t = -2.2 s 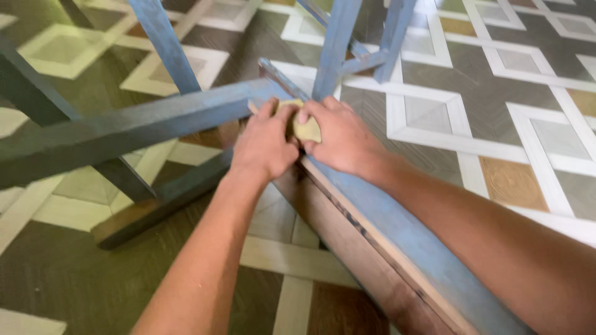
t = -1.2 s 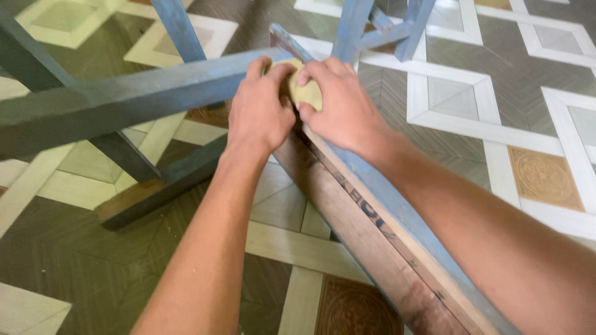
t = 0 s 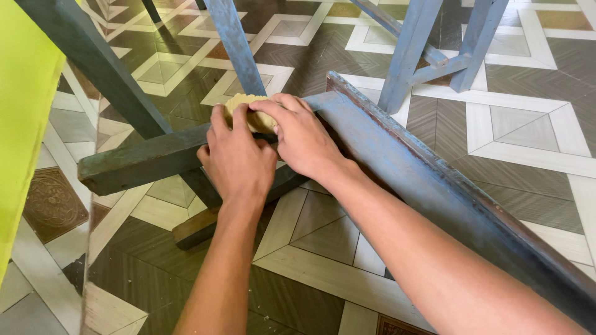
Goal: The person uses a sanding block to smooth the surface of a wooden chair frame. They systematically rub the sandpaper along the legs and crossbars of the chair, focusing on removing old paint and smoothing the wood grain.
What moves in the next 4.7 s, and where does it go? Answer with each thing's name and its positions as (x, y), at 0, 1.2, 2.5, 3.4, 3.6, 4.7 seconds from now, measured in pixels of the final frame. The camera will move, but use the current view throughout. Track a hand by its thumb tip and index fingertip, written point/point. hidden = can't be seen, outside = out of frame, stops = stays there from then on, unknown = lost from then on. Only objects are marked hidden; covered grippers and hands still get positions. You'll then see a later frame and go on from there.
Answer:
yellow sanding sponge: (253, 113) (256, 120) (208, 142) (261, 121) (210, 132) (194, 145)
left hand: (260, 148)/(241, 106) (256, 151)/(242, 119) (193, 156)/(185, 142) (240, 154)/(241, 120) (194, 162)/(187, 137) (172, 169)/(172, 147)
right hand: (283, 131)/(256, 105) (275, 130)/(258, 109) (224, 151)/(203, 130) (279, 127)/(264, 111) (229, 137)/(208, 119) (213, 152)/(190, 133)

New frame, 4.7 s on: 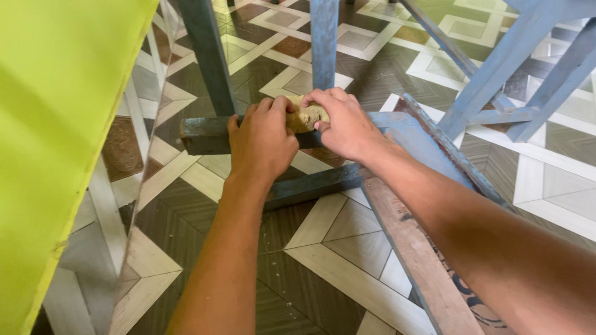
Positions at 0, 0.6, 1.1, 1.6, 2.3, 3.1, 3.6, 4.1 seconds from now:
yellow sanding sponge: (306, 114) (206, 112) (253, 114) (191, 113) (250, 95) (260, 105) (268, 119) (264, 126)
left hand: (283, 130)/(289, 111) (188, 130)/(175, 101) (231, 134)/(237, 103) (175, 131)/(161, 103) (219, 133)/(200, 93) (226, 127)/(222, 101) (232, 113)/(229, 87) (220, 98)/(225, 76)
right hand: (318, 126)/(305, 103) (234, 128)/(204, 101) (277, 128)/(251, 98) (220, 132)/(182, 103) (276, 111)/(257, 80) (280, 142)/(267, 109) (281, 148)/(275, 126) (276, 143)/(273, 128)

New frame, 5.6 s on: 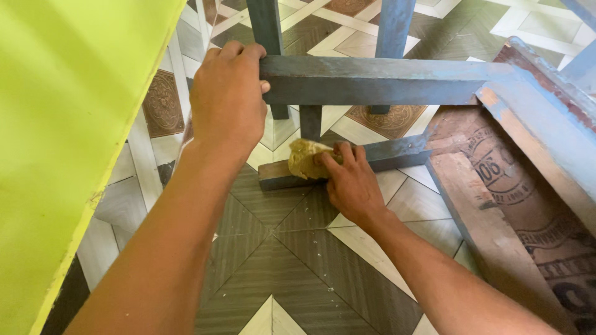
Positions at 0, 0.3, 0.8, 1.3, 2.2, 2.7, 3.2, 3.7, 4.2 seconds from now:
yellow sanding sponge: (312, 160) (334, 172) (398, 163) (401, 147) outside outside outside outside outside
left hand: (260, 87)/(260, 55) (257, 93)/(256, 60) (259, 100)/(238, 67) (266, 107)/(241, 58) (521, 178)/(556, 106) outside outside outside outside
right hand: (335, 182)/(323, 157) (362, 187)/(343, 166) (416, 188)/(408, 160) (426, 167)/(409, 140) outside outside outside outside outside

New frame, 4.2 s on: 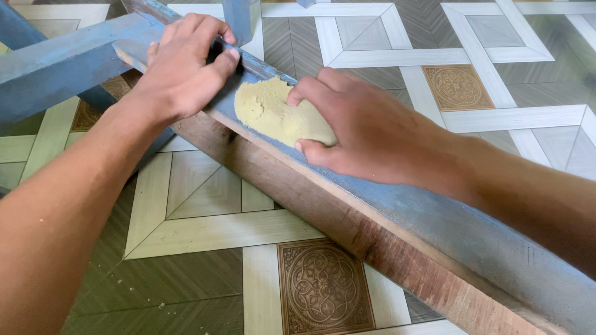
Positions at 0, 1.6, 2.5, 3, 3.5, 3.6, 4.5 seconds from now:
yellow sanding sponge: (284, 114) outside outside outside outside outside outside
left hand: (233, 66)/(228, 46) (344, 148)/(350, 133) (381, 166)/(410, 143) outside outside outside outside
right hand: (302, 152)/(295, 107) outside outside outside outside outside outside

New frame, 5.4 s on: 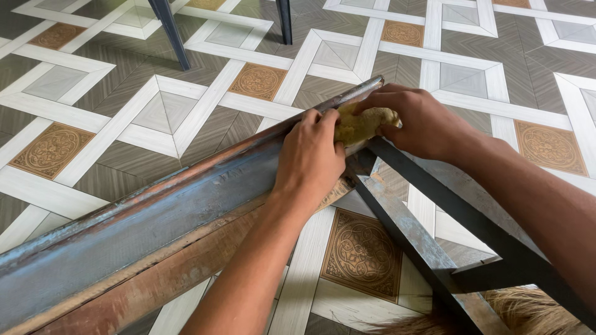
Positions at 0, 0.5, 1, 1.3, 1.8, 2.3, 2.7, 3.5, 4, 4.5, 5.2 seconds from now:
yellow sanding sponge: (365, 124) (390, 138) (459, 164) (472, 172) (511, 200) (472, 174) (493, 182) outside outside outside (510, 189)
left hand: (335, 143)/(330, 115) (358, 163)/(354, 124) (435, 190)/(422, 144) (439, 193)/(434, 163) (474, 224)/(467, 190) (436, 188)/(433, 158) (452, 201)/(453, 169) (566, 288)/(559, 238) outside outside (470, 201)/(467, 168)
right hand: (378, 132)/(357, 113) (396, 152)/(375, 123) (466, 181)/(443, 147) (483, 189)/(458, 156) (522, 219)/(492, 181) (482, 192)/(462, 155) (503, 200)/(480, 162) outside/(582, 227) outside outside (531, 215)/(508, 171)

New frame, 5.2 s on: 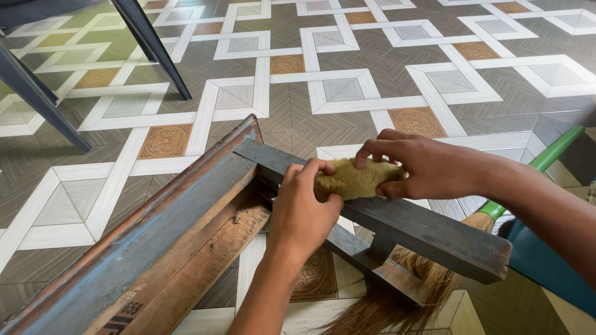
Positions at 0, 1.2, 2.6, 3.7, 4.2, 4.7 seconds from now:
yellow sanding sponge: (359, 179) (374, 188) (364, 182) (432, 193) (448, 201) (493, 232)
left hand: (334, 199)/(327, 172) (360, 217)/(350, 188) (339, 206)/(335, 177) (391, 229)/(386, 190) (404, 234)/(402, 197) (437, 274)/(441, 234)
right hand: (376, 195)/(355, 165) (396, 203)/(374, 177) (383, 197)/(367, 169) (445, 215)/(425, 176) (463, 227)/(447, 181) (510, 258)/(480, 204)

